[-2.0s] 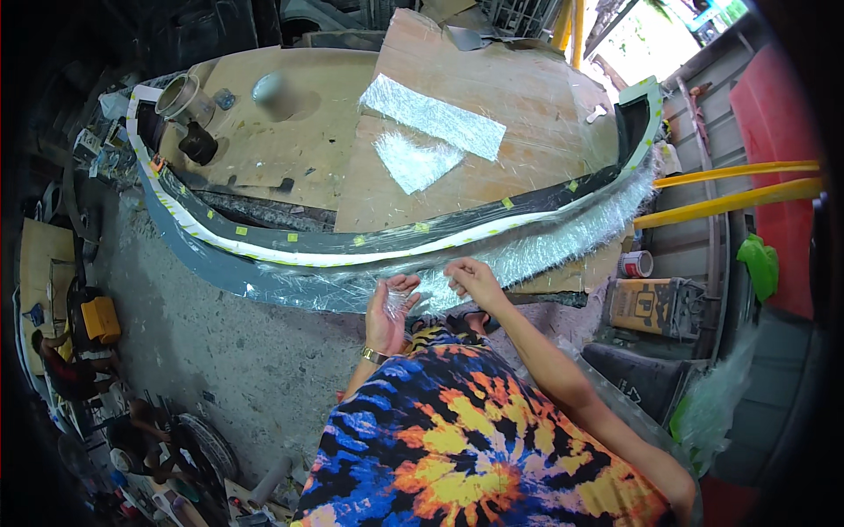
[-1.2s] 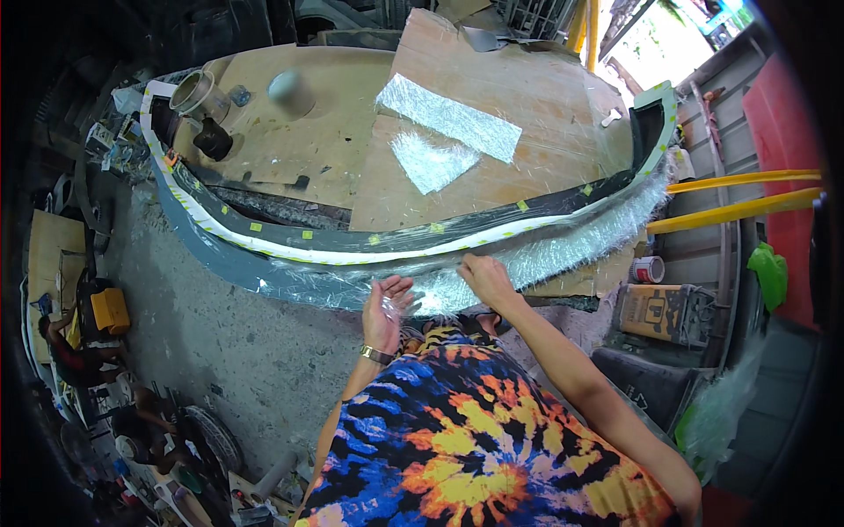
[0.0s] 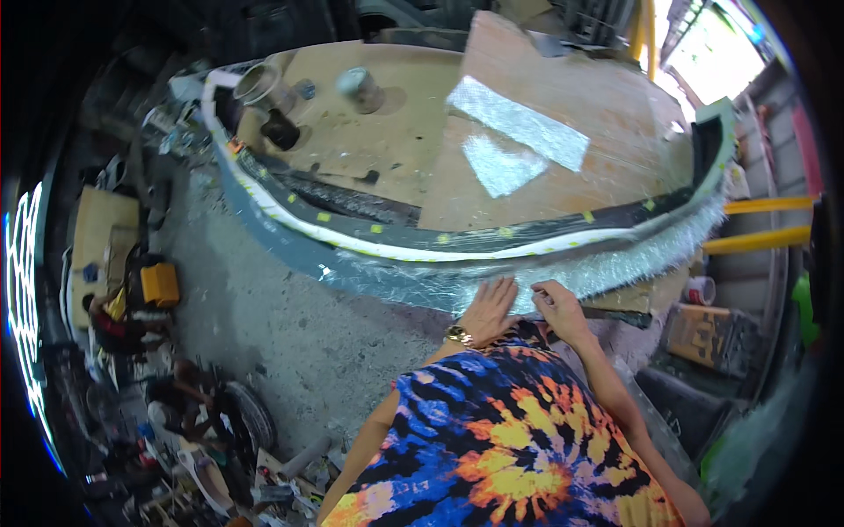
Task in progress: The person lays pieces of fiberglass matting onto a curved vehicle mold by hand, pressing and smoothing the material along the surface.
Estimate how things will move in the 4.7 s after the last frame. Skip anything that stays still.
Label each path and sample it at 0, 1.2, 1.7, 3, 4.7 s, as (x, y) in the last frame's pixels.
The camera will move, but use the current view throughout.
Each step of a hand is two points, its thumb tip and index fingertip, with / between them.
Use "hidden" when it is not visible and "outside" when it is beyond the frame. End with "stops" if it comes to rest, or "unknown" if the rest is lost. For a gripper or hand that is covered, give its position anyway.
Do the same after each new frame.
long rectangular fiberglass mat strip: (518, 123) (518, 123) (508, 121) (716, 208) (599, 398)
left hand: (517, 316)/(513, 284) (561, 177)/(559, 160) (542, 159)/(537, 129) (670, 176)/(653, 124) (610, 344)/(601, 353)
right hand: (537, 300)/(537, 288) (610, 396)/(610, 393) (578, 428)/(574, 431) (765, 271)/(757, 227) (617, 379)/(604, 380)

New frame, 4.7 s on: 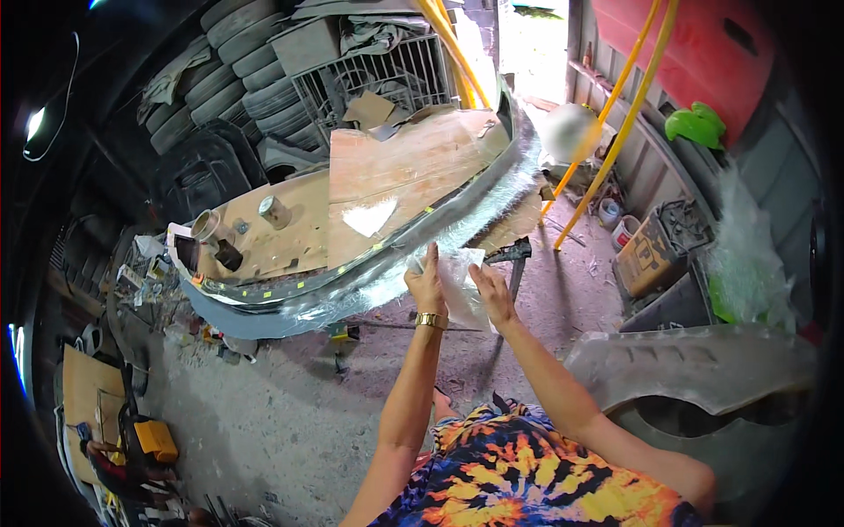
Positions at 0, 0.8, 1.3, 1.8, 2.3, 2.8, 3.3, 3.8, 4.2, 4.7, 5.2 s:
long rectangular fiberglass mat strip: (459, 285) (472, 261) (467, 243) (463, 271) (474, 261) (478, 281) (466, 263) (498, 259) (517, 263) (518, 249) (516, 263)
left hand: (436, 244)/(439, 257) (447, 247)/(451, 250) (482, 263)/(481, 267) (455, 253)/(450, 259) (474, 260)/(476, 284) (471, 258)/(469, 263) (450, 256)/(462, 269) (501, 259)/(491, 268) (506, 262)/(502, 263) (510, 249)/(509, 261) (510, 272)/(506, 269)
right hand: (470, 268)/(472, 283) (500, 249)/(487, 250) (484, 252)/(483, 259) (477, 272)/(471, 276) (476, 257)/(478, 268) (486, 260)/(487, 267) (472, 260)/(472, 270) (505, 253)/(508, 272) (516, 262)/(525, 272) (516, 248)/(517, 258) (535, 237)/(525, 254)

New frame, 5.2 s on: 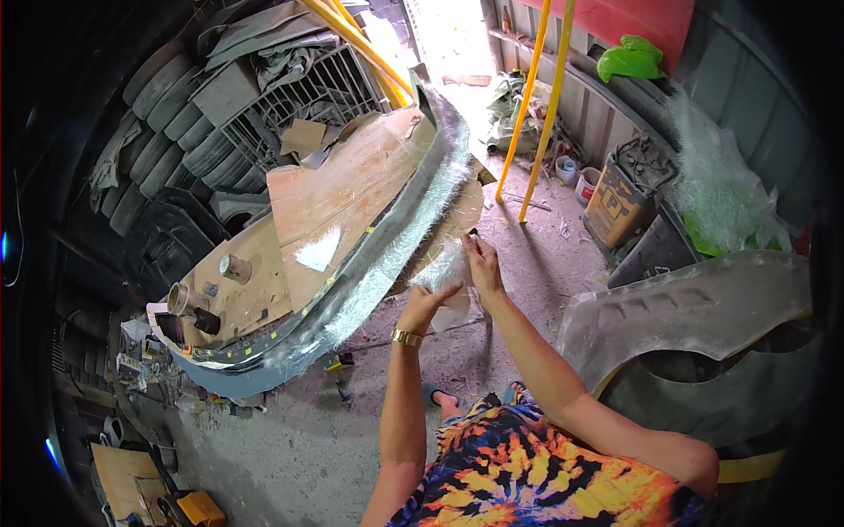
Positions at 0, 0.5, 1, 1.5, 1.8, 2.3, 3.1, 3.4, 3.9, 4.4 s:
long rectangular fiberglass mat strip: (448, 270) (502, 244) (583, 283) (458, 318) (430, 315) (384, 359) (346, 356) (330, 349) (367, 283) (392, 268)
short fiberglass mat piece: hidden (452, 266) (374, 79) (340, 243) (351, 227) stops
thin frayed fiberglass mat strip: hidden hidden hidden hidden hidden hidden hidden hidden (332, 308) (317, 259)
left hand: (451, 277)/(449, 273) (468, 267)/(467, 267) (303, 102)/(304, 114) (324, 252)/(318, 249) (426, 296)/(428, 290) (378, 352)/(377, 360) (325, 348)/(327, 358) (314, 336)/(314, 347) (291, 298)/(294, 309) (369, 288)/(358, 257)
right hand: (470, 233)/(466, 252) (508, 230)/(507, 246) (494, 242)/(501, 249) (435, 294)/(452, 289) (425, 297)/(430, 287) (390, 339)/(404, 334) (331, 327)/(351, 341) (322, 338)/(341, 337) (413, 253)/(417, 262) (405, 254)/(406, 251)

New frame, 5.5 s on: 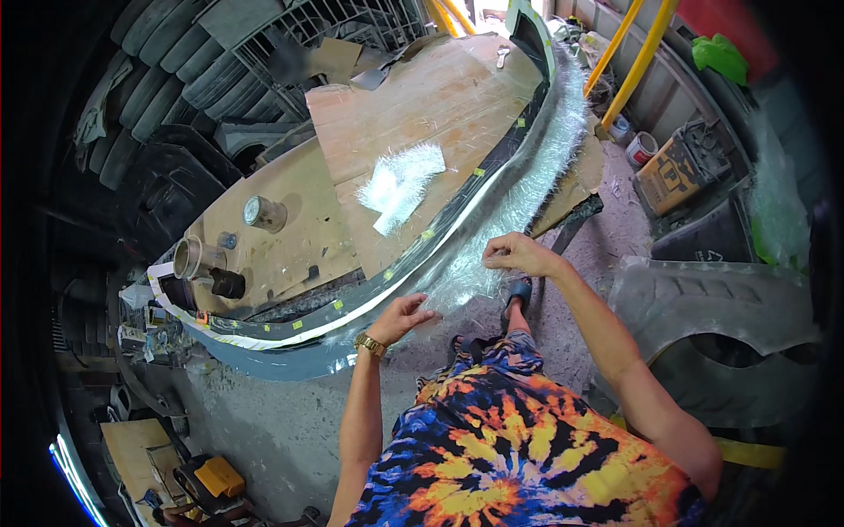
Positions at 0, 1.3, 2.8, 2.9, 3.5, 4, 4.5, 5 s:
long rectangular fiberglass mat strip: (459, 290) (451, 293) (455, 285) (455, 274) (442, 272) (458, 268) (453, 271) (458, 281)
left hand: (431, 313)/(430, 304) (398, 292)/(398, 303) (429, 311)/(426, 315) (425, 304)/(422, 301) (406, 287)/(401, 288) (433, 268)/(423, 262) (431, 273)/(426, 262) (450, 310)/(432, 284)
right hand: (488, 266)/(489, 265) (506, 283)/(511, 286) (481, 256)/(481, 254) (479, 245)/(478, 242) (466, 234)/(469, 227) (473, 232)/(477, 222) (467, 252)/(458, 241) (469, 252)/(461, 239)

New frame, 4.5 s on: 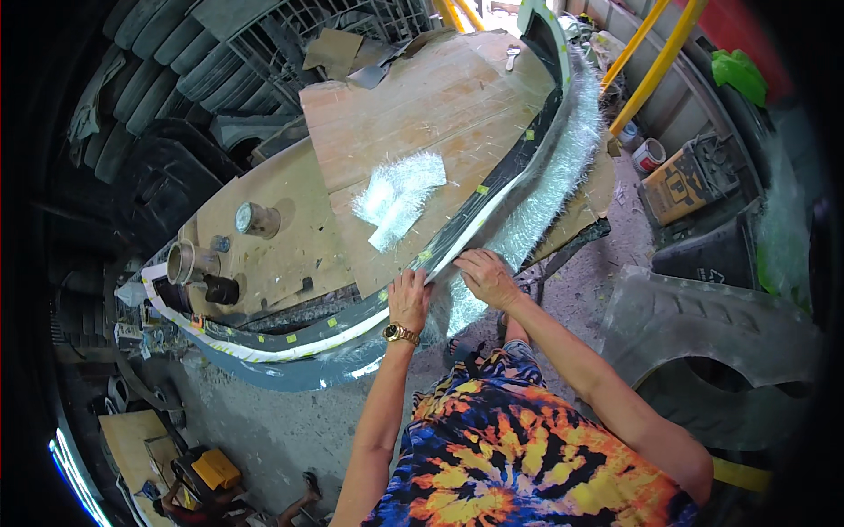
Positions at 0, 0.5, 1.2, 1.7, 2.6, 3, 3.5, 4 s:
left hand: (428, 291)/(424, 280) (447, 329)/(429, 302) (454, 315)/(436, 288) (450, 326)/(440, 298) (429, 338)/(423, 309) (417, 345)/(405, 318) (440, 331)/(430, 303) (447, 326)/(439, 299)
right hand: (467, 273)/(458, 261) (469, 273)/(462, 259) (463, 290)/(451, 279) (463, 282)/(451, 275) (463, 279)/(455, 273) (463, 280)/(456, 275) (465, 291)/(457, 283) (458, 304)/(447, 298)

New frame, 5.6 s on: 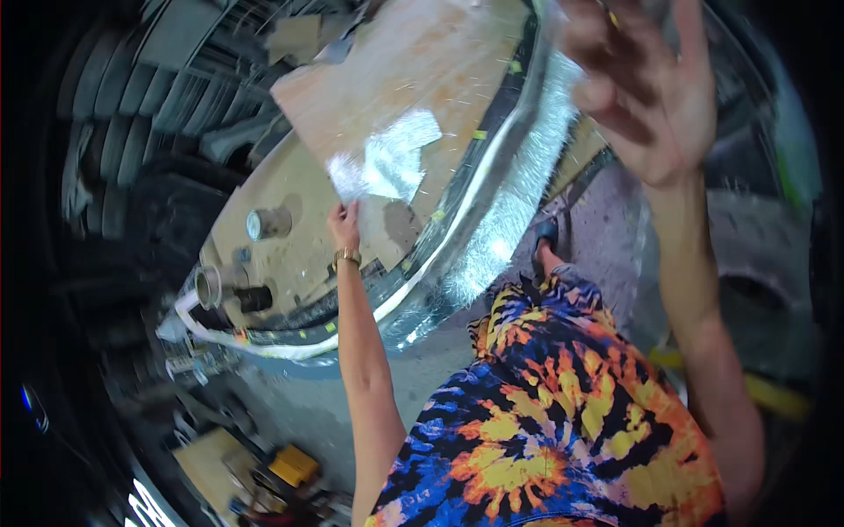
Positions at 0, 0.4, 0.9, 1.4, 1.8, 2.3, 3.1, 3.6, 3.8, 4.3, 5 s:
thin frayed fiberglass mat strip: (347, 179) (350, 178) (353, 176) (357, 174) (464, 226) (441, 257) (426, 256) (434, 246) (440, 243) (430, 259) (430, 260)
left hand: (358, 201)/(355, 206) (325, 230)/(308, 225) (332, 213)/(323, 208) (358, 195)/(359, 194) (460, 248)/(457, 247) (423, 284)/(419, 282) (397, 277)/(395, 283) (425, 259)/(410, 247) (424, 253)/(415, 241) (439, 285)/(429, 273) (414, 277)/(409, 263)

